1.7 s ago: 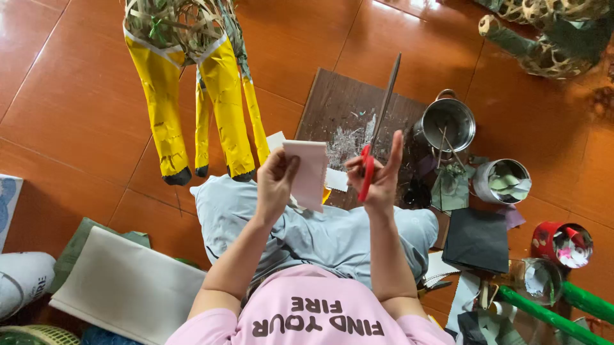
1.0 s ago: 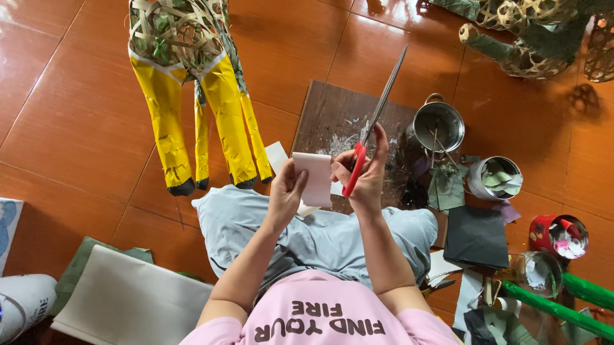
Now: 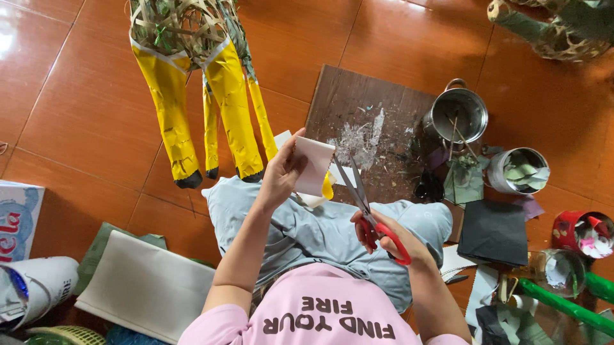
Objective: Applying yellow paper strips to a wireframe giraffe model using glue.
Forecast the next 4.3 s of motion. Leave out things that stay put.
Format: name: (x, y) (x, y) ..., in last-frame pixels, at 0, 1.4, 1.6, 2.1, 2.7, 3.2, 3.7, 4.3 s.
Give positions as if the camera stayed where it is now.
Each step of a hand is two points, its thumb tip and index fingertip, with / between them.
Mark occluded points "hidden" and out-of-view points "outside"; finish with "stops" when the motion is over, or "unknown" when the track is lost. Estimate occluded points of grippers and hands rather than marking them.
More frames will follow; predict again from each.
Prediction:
red-handled scissors: (364, 206) (387, 150) (396, 152) (377, 176) (363, 206) (368, 209) (378, 184) (428, 151)
folded stack of white paper strips: (313, 165) (340, 174) (338, 173) (337, 173) (315, 167) (320, 168) (342, 168) (331, 161)
left hand: (306, 161)/(303, 132) (334, 178)/(336, 157) (321, 176)/(322, 172) (314, 173)/(340, 203) (318, 160)/(325, 160) (315, 162)/(320, 168) (325, 171)/(331, 175) (312, 157)/(329, 155)
right hand: (390, 242)/(352, 220) (355, 166)/(372, 152) (364, 164)/(381, 153) (353, 181)/(369, 174) (364, 225)/(352, 214) (384, 236)/(352, 222) (374, 200)/(362, 204) (388, 166)/(395, 157)

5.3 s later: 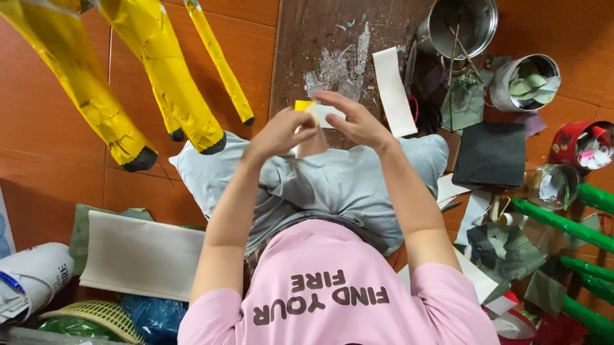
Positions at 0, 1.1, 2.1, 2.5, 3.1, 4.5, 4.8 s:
yellow paper strip with white back: (321, 115) (343, 79) (309, 138) (331, 143) (351, 87) (308, 100) (309, 105)
yellow paper strip with white back: hidden (326, 81) (314, 136) (306, 141) (296, 107) (311, 54) (311, 54)
wooden glue brush: (454, 53) (454, 53) (454, 53) (454, 53) (454, 53) (435, 65) (431, 65)
left hand: (316, 133)/(313, 129) (327, 62)/(326, 61) (319, 117)/(322, 109) (314, 125)/(313, 118) (284, 96)/(289, 99) (297, 140)/(294, 136) (298, 141)/(294, 136)
right hand: (326, 117)/(318, 98) (366, 29)/outside (323, 116)/(327, 112) (320, 113)/(322, 116) (362, 56)/(367, 60) (421, 101)/(430, 88) (416, 99)/(408, 97)

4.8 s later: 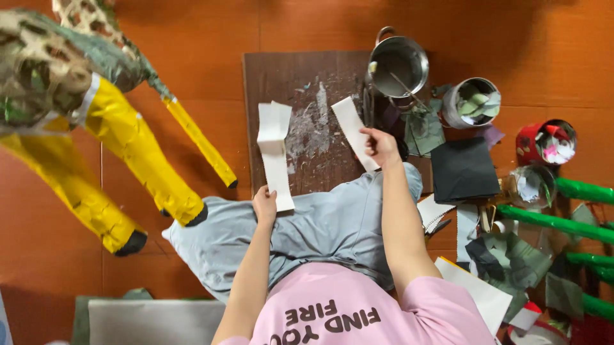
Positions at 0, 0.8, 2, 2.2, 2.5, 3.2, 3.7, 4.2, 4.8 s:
yellow paper strip with white back: (274, 156) (281, 153) (276, 145) (273, 144) (281, 161) (282, 166) (291, 165) (307, 159) (231, 166)
wooden glue brush: (372, 99) (280, 118) (293, 210) (317, 197) (292, 148) (335, 98) hidden hidden hidden
woven giraffe model with yellow legs: (48, 84) (48, 84) (48, 84) (48, 84) (48, 84) (48, 84) (48, 84) (53, 103) (49, 140)
left hand: (275, 190)/(271, 185) (281, 191)/(275, 192) (272, 163)/(280, 161) (270, 167)/(279, 165) (282, 195)/(293, 193) (281, 195)/(290, 192) (288, 175)/(287, 164) (180, 201)/(204, 182) (200, 247)/(199, 218)
right hand: (371, 128)/(364, 128) (301, 139)/(293, 127) (319, 231)/(314, 217) (335, 220)/(331, 207) (312, 169)/(308, 158) (345, 130)/(341, 120) (353, 139)/(337, 144) (326, 157)/(322, 146) (237, 156)/(229, 148)

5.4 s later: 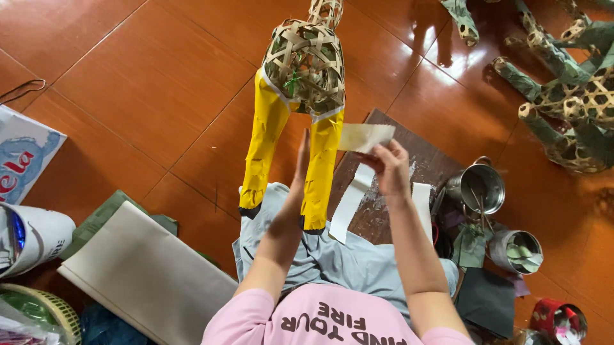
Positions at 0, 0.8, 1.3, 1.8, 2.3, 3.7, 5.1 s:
yellow paper strip with white back: (363, 138) (318, 113) (313, 109) (310, 104) (298, 103) (315, 102) (315, 105)
woven giraffe model with yellow legs: (304, 75) (302, 73) (302, 69) (304, 64) (301, 60) (293, 61) (296, 65)
left hand: (308, 130)/(318, 126) (311, 118)/(315, 121) (313, 116)/(317, 120) (296, 112)/(311, 109) (310, 111)/(313, 101) (322, 134)/(287, 108) (328, 143)/(293, 109)
right hand: (375, 147)/(370, 137) (346, 121)/(349, 126) (331, 115)/(340, 121) (318, 114)/(322, 104) (315, 99)/(318, 93) (341, 95)/(335, 102) (312, 105)/(343, 65)

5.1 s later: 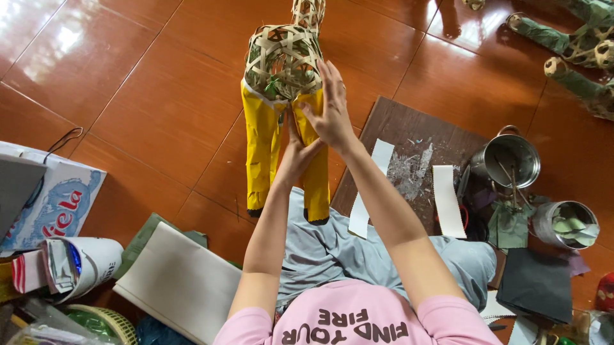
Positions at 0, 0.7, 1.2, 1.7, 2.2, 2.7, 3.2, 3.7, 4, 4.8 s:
yellow paper strip with white back: (307, 103) (308, 90) (302, 98) stops
yellow paper strip with white back: (371, 182) (371, 182) (388, 176) (393, 170) (393, 165) (378, 164) (368, 168) (376, 158) (378, 158) (389, 170)
wooden glue brush: (513, 187) (513, 187) (513, 187) (513, 187) (499, 148) (406, 158) (376, 173) (381, 226) (391, 232) (421, 152)
woven giraffe model with yellow legs: (283, 67) (282, 64) (272, 76) stops
left hand: (325, 139)/(286, 111) (303, 169)/(314, 167) (348, 198)/(345, 201) (353, 201)/(356, 203) (353, 200)/(358, 202) (353, 200)/(359, 205) (352, 206)/(359, 211) (352, 194)/(362, 198) (351, 193)/(360, 197) (354, 201)/(362, 205)
right hand: (300, 105)/(321, 60) (367, 156)/(371, 150) (354, 212)/(356, 207) (470, 174)/(471, 176) (495, 177)/(496, 164) (423, 181)/(419, 170) (387, 198)/(383, 184) (393, 262)/(389, 247) (405, 267)/(401, 250) (419, 176)/(421, 164)

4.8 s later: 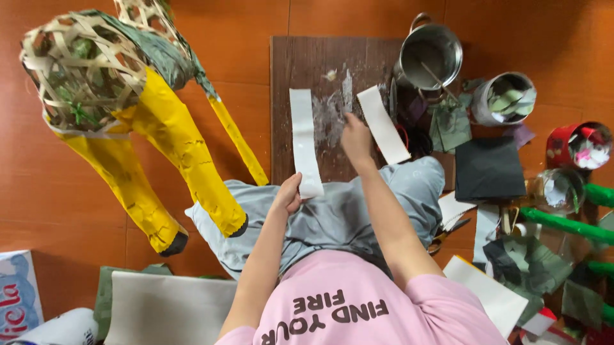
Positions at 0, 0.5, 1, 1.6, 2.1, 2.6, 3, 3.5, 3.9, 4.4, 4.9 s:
yellow paper strip with white back: (304, 143) (331, 148) (328, 152) (238, 265) (174, 169) (157, 170) (144, 167) (125, 170) (100, 155) (66, 151) (81, 138)
wooden glue brush: (341, 99) (380, 106) (426, 115) stops
woven giraffe model with yellow legs: (86, 79) (86, 79) (86, 79) (86, 79) (86, 79) (86, 79) (86, 79) (86, 79) (86, 79) (86, 79) (105, 87)
left hand: (300, 171)/(311, 171) (325, 156)/(335, 151) (300, 153)/(310, 132) (207, 262)/(201, 257) (156, 169)/(158, 167) (113, 155)/(112, 148) (79, 164)/(78, 161) (94, 169)/(87, 171) (108, 156)/(97, 150) (84, 153)/(76, 148) (59, 138)/(72, 144)
right hand: (350, 123)/(347, 110) (435, 108)/(418, 105) (360, 168)/(356, 159) (276, 275)/(275, 275) (158, 178)/(161, 178) (149, 178)/(147, 180) (150, 136)/(145, 141) (138, 140)/(128, 144) (87, 144)/(94, 150) (39, 130)/(62, 134) (116, 135)/(43, 103)

